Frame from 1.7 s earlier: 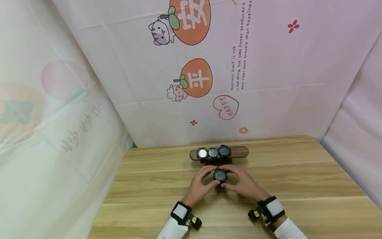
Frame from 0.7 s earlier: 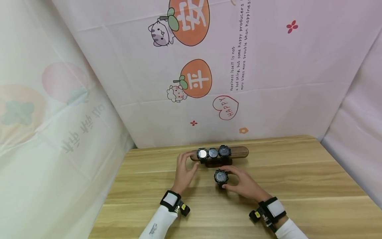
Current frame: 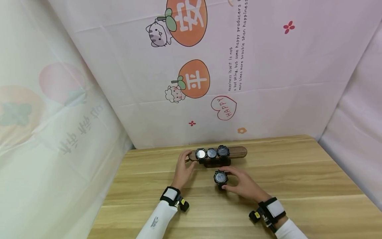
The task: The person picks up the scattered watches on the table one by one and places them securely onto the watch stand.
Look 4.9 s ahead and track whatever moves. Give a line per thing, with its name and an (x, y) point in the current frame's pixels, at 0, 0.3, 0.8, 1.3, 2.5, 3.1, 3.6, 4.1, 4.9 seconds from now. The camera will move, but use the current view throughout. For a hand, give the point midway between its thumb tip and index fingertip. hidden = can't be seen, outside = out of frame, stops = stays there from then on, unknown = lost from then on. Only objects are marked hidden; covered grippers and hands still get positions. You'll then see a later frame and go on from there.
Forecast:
black digital watch: (221, 178) (221, 178) (222, 178) (225, 176) (234, 169) (237, 167) (239, 164) (242, 163) (247, 162)
right hand: (224, 178) (224, 178) (225, 178) (228, 176) (237, 169) (240, 166) (243, 164) (246, 163) (250, 162)

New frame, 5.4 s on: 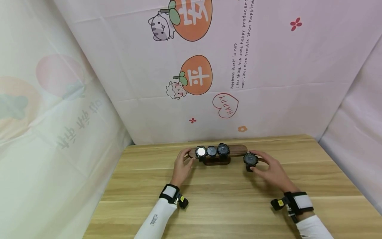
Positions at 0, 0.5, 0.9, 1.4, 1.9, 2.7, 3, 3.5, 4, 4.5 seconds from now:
black digital watch: (251, 159) (251, 158) (252, 157) (252, 156) (251, 154) (249, 151) (248, 150) (245, 150) (243, 150) (241, 150)
right hand: (254, 160) (254, 159) (255, 157) (255, 155) (255, 154) (252, 151) (252, 151) (249, 150) (247, 149) (245, 149)

